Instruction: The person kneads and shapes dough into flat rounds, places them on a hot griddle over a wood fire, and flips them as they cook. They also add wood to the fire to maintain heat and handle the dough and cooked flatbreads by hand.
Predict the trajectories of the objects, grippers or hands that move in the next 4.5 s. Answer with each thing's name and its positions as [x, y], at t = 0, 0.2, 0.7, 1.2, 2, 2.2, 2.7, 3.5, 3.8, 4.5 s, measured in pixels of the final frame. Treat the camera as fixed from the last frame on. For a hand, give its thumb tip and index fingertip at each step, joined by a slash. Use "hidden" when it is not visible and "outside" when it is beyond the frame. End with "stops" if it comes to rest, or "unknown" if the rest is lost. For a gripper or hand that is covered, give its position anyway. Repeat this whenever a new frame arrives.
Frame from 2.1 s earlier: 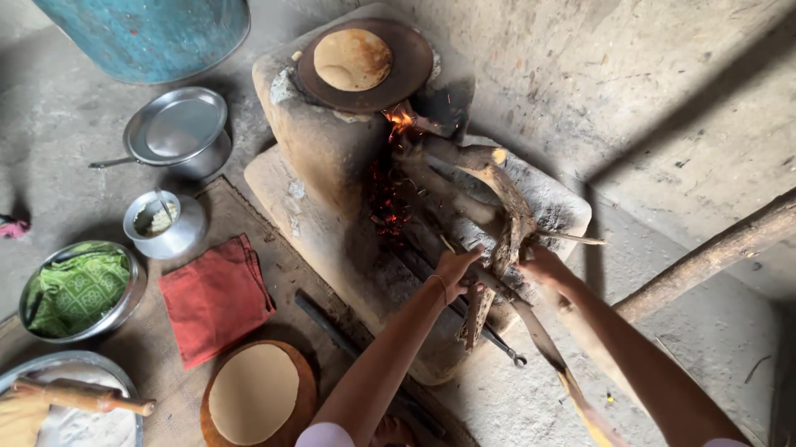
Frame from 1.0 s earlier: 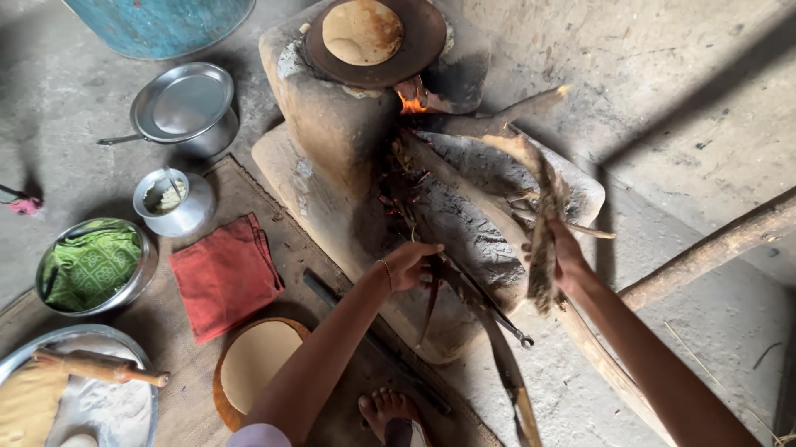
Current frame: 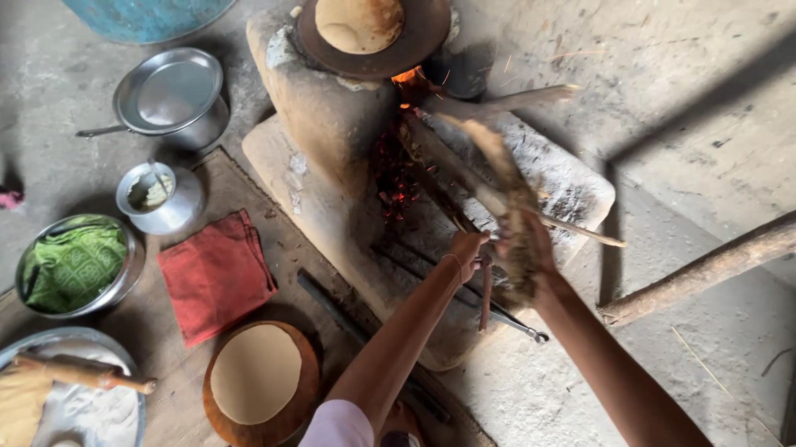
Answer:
crooked forked branch with rough bark: [500, 159] [497, 163] [495, 167] [498, 162] [520, 181] stops
thin dark branch with split end: [458, 221] [460, 217] [528, 278] [544, 254] [529, 273] [536, 275] [514, 257] [512, 268] stops
long pale wooden pole: [485, 196] [485, 196] [485, 196] [485, 196] [578, 282] [575, 282] [600, 311] [554, 279] stops
black metal blowpipe: [361, 335] [361, 335] [361, 335] [361, 335] [361, 335] [361, 335] [361, 335] [350, 343] [356, 337] [291, 281]
left hand: [492, 228]/[489, 235] [493, 228]/[493, 239] [488, 227]/[479, 233] [497, 216]/[500, 222] [484, 231]/[473, 232] [482, 234]/[443, 218] [478, 227]/[469, 223] [404, 271]/[410, 263] [370, 275]/[379, 269] [297, 309]/[287, 260]
right hand: [519, 204]/[506, 203] [508, 194]/[493, 204] [534, 241]/[533, 226] [533, 222]/[518, 219] [520, 232]/[516, 204] [517, 232]/[513, 219] [525, 213]/[537, 200] [373, 372]/[378, 355] [380, 357]/[382, 335] [320, 229]/[310, 239]

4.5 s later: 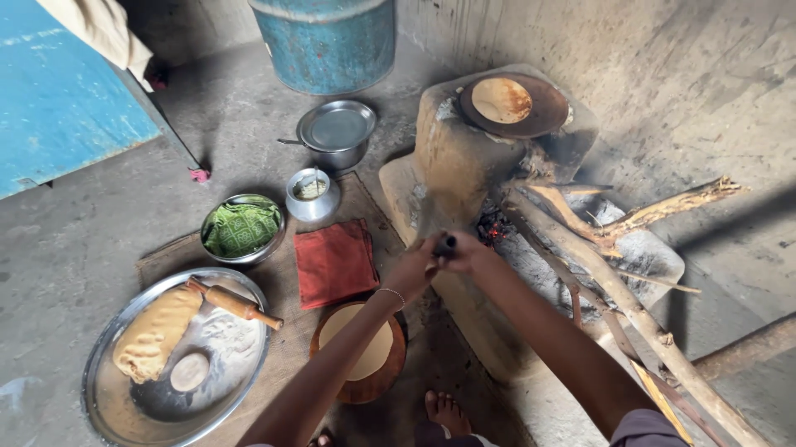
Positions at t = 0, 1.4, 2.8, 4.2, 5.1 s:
black metal blowpipe: [443, 245] [436, 205] [455, 238] [580, 212] [583, 205]
left hand: [435, 271]/[439, 233] [439, 220]/[434, 200] [438, 255]/[440, 244] [541, 207]/[546, 183] [538, 187]/[547, 171]
right hand: [439, 233]/[430, 239] [438, 194]/[429, 199] [443, 250]/[444, 235] [556, 202]/[550, 183] [558, 188]/[552, 169]

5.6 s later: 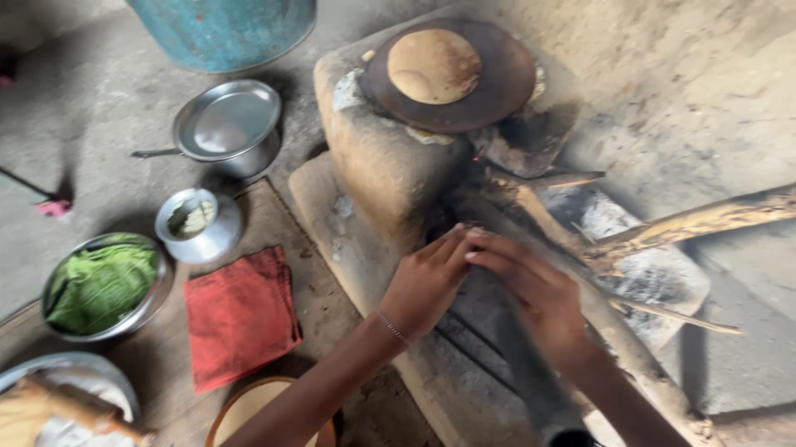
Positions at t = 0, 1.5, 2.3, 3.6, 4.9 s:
black metal blowpipe: [529, 360] [270, 403] [340, 341] [384, 388] [384, 388]
left hand: [461, 259]/[473, 235] [294, 329]/[302, 311] [281, 317]/[284, 312] [127, 217]/[194, 175] [201, 360]/[203, 353]
right hand: [495, 272]/[478, 252] [305, 384]/[287, 378] [361, 320]/[350, 315] [275, 223]/[290, 243] [240, 293]/[232, 286]

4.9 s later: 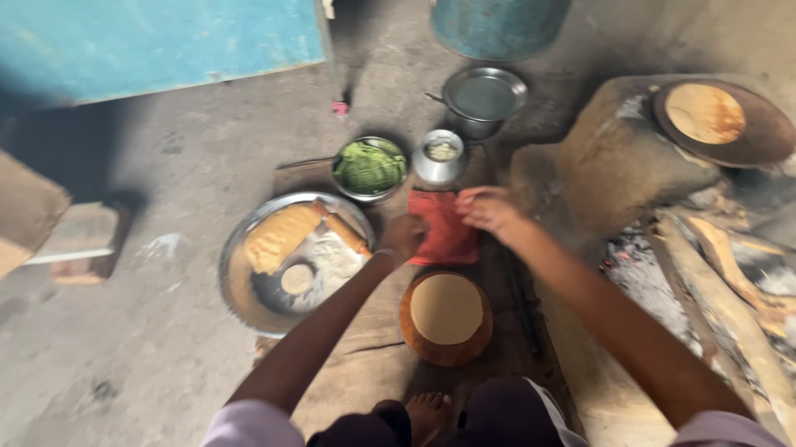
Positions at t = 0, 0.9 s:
left hand: [421, 233]/[424, 229] [449, 249]/[455, 249]
right hand: [472, 200]/[466, 195] [465, 260]/[461, 255]

